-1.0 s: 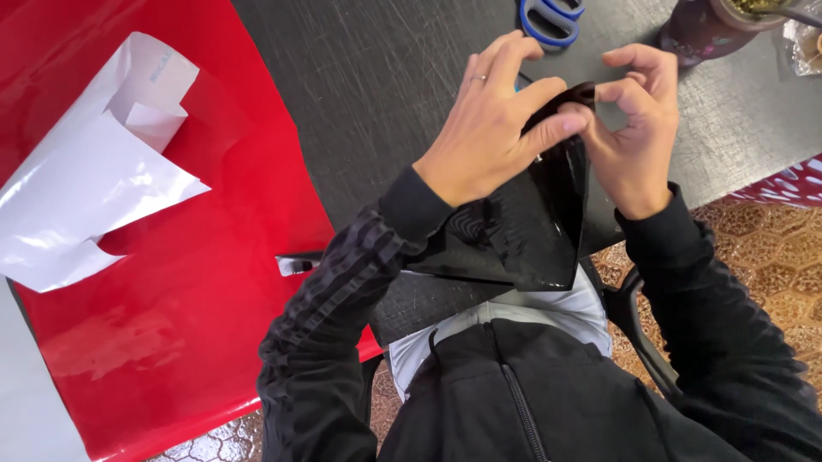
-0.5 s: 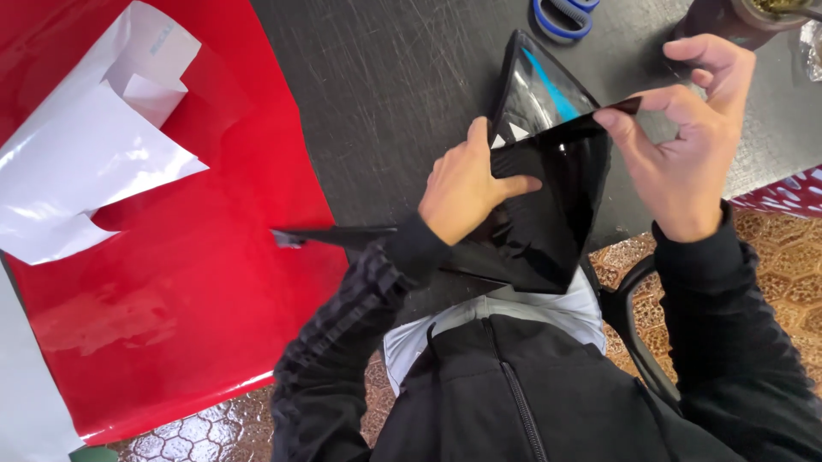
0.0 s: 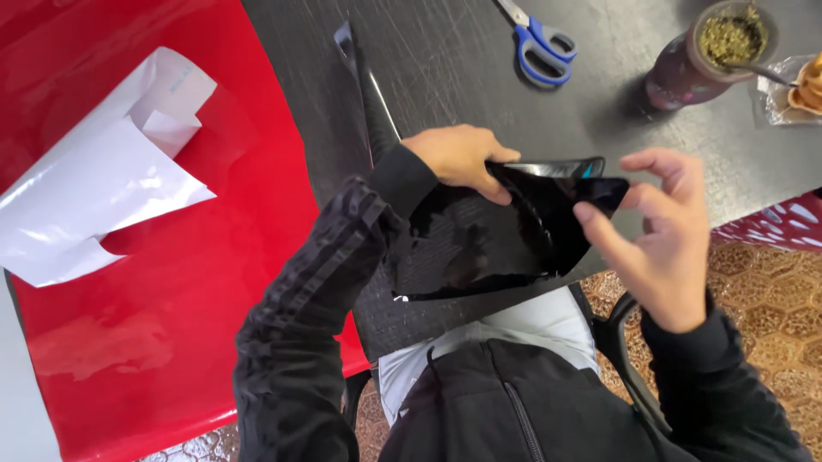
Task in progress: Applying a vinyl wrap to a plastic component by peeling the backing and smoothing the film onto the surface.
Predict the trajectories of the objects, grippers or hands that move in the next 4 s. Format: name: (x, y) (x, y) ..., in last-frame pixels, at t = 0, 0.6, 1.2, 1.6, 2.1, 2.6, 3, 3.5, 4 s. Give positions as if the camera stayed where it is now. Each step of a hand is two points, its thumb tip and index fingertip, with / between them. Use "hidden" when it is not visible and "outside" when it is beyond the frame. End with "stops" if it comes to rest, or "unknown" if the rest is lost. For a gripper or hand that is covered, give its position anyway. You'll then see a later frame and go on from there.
black angular plastic fairing panel: (450, 218) (422, 200) (420, 197) (425, 192) (425, 191) (429, 188) stops
glossy black vinyl film: (533, 228) (494, 222) (502, 216) (519, 207) (507, 212) (528, 200) stops
left hand: (506, 203)/(519, 159) (478, 215)/(463, 170) (490, 229)/(476, 204) (503, 229)/(485, 190) (518, 240)/(483, 186) (511, 233)/(502, 200) (500, 211)/(486, 178) (501, 277)/(526, 234) (505, 249)/(511, 225)
right hand: (586, 204)/(615, 216) (534, 219)/(561, 227) (536, 214)/(568, 231) (584, 185)/(591, 199) (539, 205)/(567, 230) (598, 168)/(588, 182) (593, 168)/(579, 179) (597, 170)/(587, 183) (598, 168)/(591, 184)

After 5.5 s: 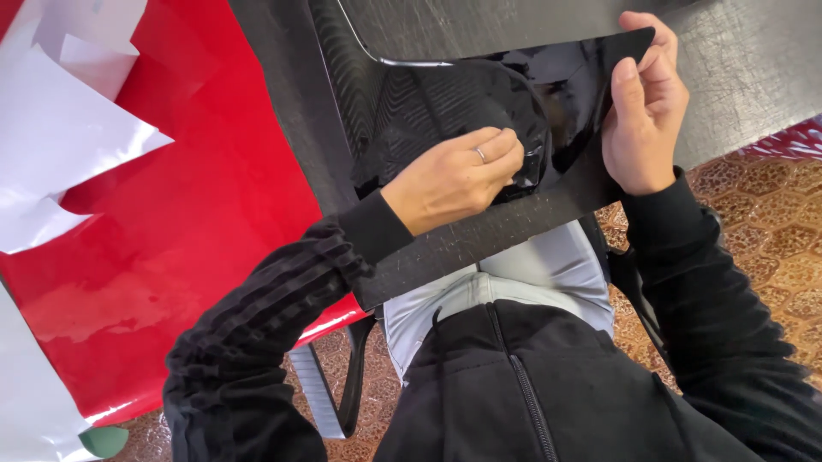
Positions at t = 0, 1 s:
black angular plastic fairing panel: (419, 108) (412, 129)
left hand: (518, 165)/(512, 156) (505, 140)/(506, 141)

